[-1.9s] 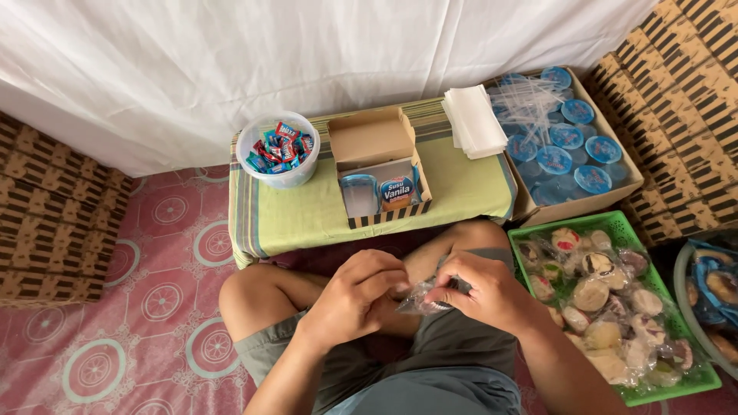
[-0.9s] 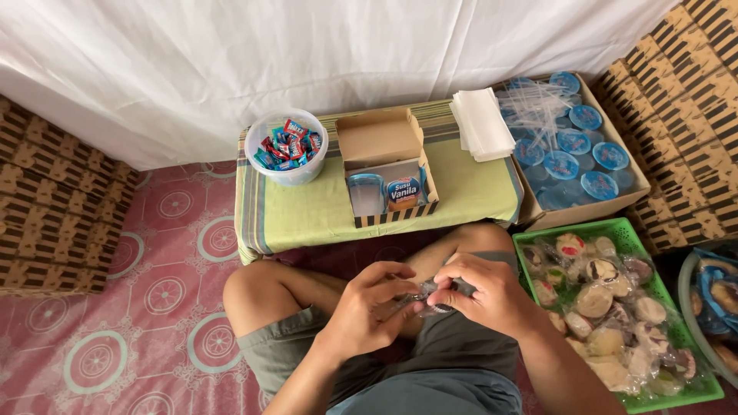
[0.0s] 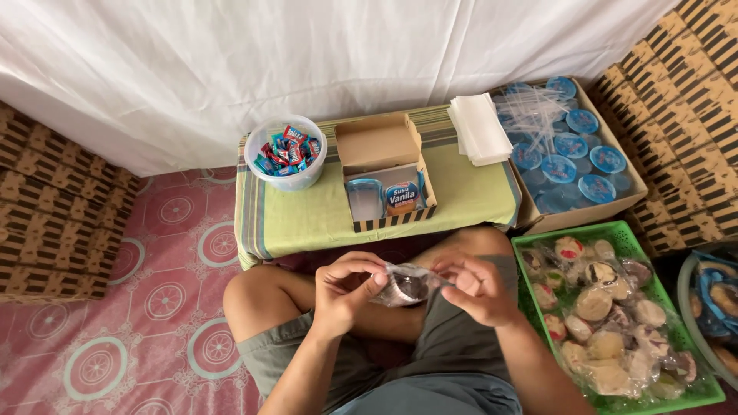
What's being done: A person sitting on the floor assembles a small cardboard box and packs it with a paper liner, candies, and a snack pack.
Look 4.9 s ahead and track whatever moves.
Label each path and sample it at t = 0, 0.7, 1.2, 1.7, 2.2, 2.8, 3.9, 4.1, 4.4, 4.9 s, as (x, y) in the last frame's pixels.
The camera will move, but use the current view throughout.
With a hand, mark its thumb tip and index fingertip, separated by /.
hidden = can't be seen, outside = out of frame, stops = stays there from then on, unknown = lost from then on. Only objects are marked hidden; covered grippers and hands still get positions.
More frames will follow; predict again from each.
plastic-wrapped chocolate cupcake: (407, 286) (405, 272) (403, 273) (401, 273) (398, 281) (400, 283) (391, 267) (397, 270) (399, 284) (399, 288)
left hand: (388, 280)/(384, 275) (373, 268)/(371, 256) (371, 266)/(369, 260) (424, 314)/(383, 254) (392, 288)/(399, 263) (375, 278)/(376, 262) (351, 260)/(359, 263) (351, 258)/(360, 260) (390, 267)/(390, 261) (398, 270)/(398, 269)
right hand: (442, 290)/(437, 266) (437, 265)/(437, 262) (434, 265)/(438, 264) (414, 273)/(414, 271) (419, 291)/(416, 265) (426, 275)/(423, 272) (420, 282)/(420, 263) (424, 273)/(423, 264) (417, 275)/(412, 272) (401, 274)/(404, 267)

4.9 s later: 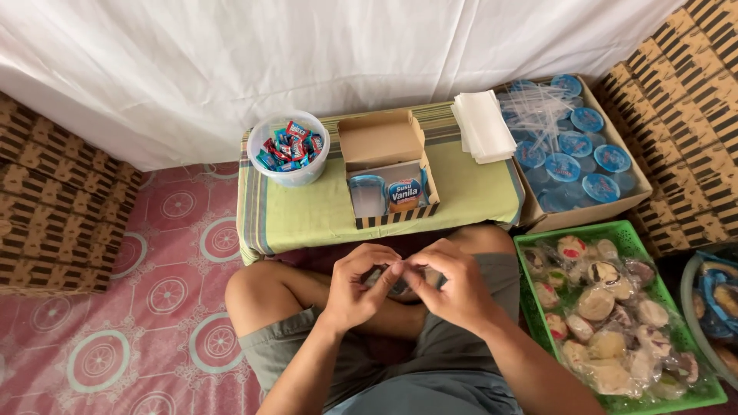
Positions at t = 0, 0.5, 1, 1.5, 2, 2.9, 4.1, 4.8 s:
plastic-wrapped chocolate cupcake: (402, 286) (399, 290) (404, 280) (407, 268) (421, 287) (406, 209) (401, 171) (399, 171)
left hand: (402, 268)/(401, 267) (391, 271)/(393, 270) (400, 294)/(397, 268) (378, 265)/(371, 258) (395, 290)/(403, 260) (413, 229)/(403, 194) (399, 192)/(395, 153) (399, 196)/(390, 155)
right hand: (404, 272)/(408, 265) (406, 286)/(410, 282) (412, 281)/(411, 261) (434, 250)/(433, 255) (419, 261)/(410, 269) (429, 233)/(434, 207) (408, 184)/(402, 156) (409, 181)/(405, 160)

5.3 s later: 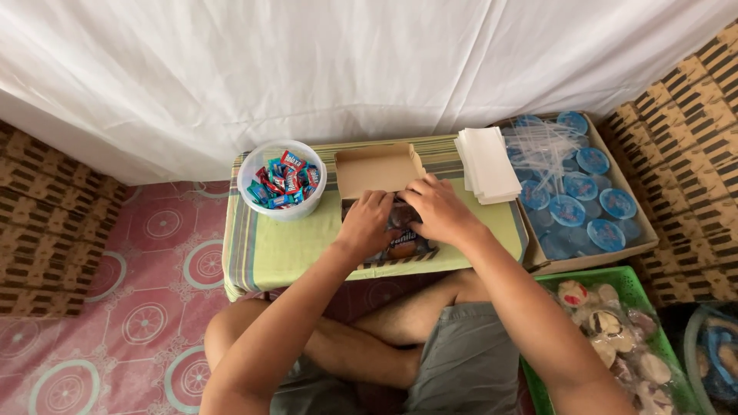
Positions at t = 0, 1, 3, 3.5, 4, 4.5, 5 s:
red and blue wrapped candy: hidden hidden hidden hidden (308, 163) (370, 257) (394, 263)
left hand: (399, 236)/(390, 195) (392, 218)/(390, 204) unknown
right hand: (413, 226)/(407, 200) (417, 218)/(410, 200) (385, 203)/(386, 194) (304, 177)/(300, 166) (311, 179)/(309, 162) (375, 263)/(376, 255) (402, 271)/(403, 266)

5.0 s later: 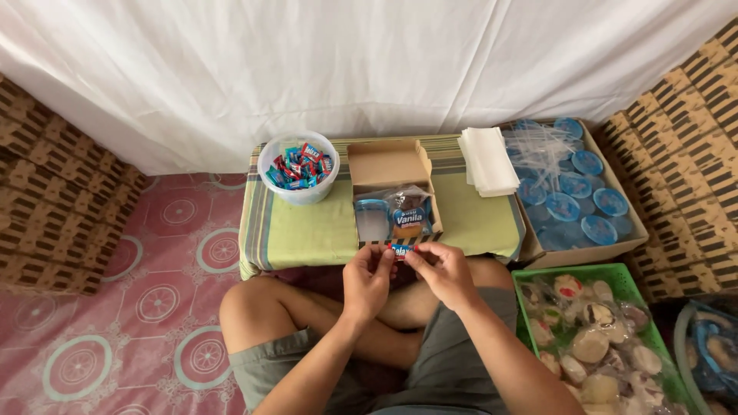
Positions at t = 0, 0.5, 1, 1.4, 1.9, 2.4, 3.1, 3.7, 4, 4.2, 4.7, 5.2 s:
red and blue wrapped candy: (400, 250) (406, 243) (410, 220) (408, 221) (407, 218) (408, 222) (408, 222) (408, 222) hidden hidden hidden hidden
left hand: (390, 251)/(393, 254) (397, 241)/(400, 246) (404, 227)/(395, 224) (400, 229)/(399, 224) (399, 229)/(401, 226) (341, 181)/(345, 188) (367, 172)/(354, 160) (357, 184)/(358, 165) (360, 242)/(371, 205) (383, 253)/(381, 213) (388, 241)/(382, 217) (405, 229)/(379, 193)
right hand: (408, 257)/(409, 254) (413, 243)/(414, 239) (420, 226)/(421, 219) (420, 226)/(420, 222) (419, 225)/(420, 220) (441, 168)/(439, 173) (433, 172)/(437, 155) (446, 189)/(445, 171) (453, 221)/(438, 196) (448, 233)/(434, 207) (431, 236)/(431, 220) (431, 233)/(437, 214)

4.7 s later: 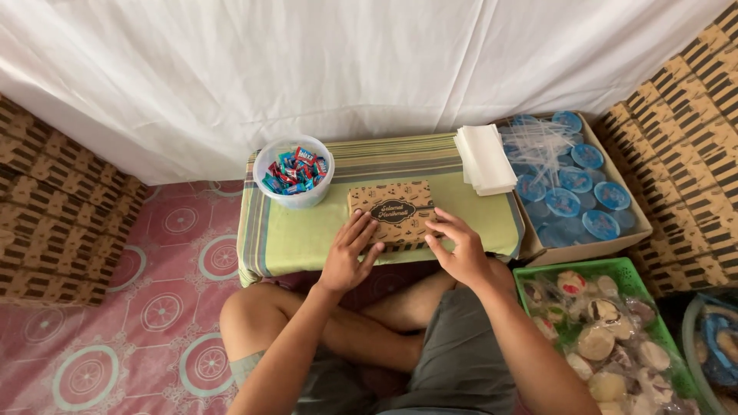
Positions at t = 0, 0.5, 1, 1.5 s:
small patterned cardboard snack box: (393, 214) (395, 214) (392, 219) (389, 249)
left hand: (384, 243)/(377, 220) (401, 231)/(374, 195) (377, 221)/(346, 201) (346, 277)/(334, 262)
right hand: (427, 237)/(426, 221) (427, 233)/(432, 214) (415, 218)/(434, 209) (430, 256)/(435, 231)

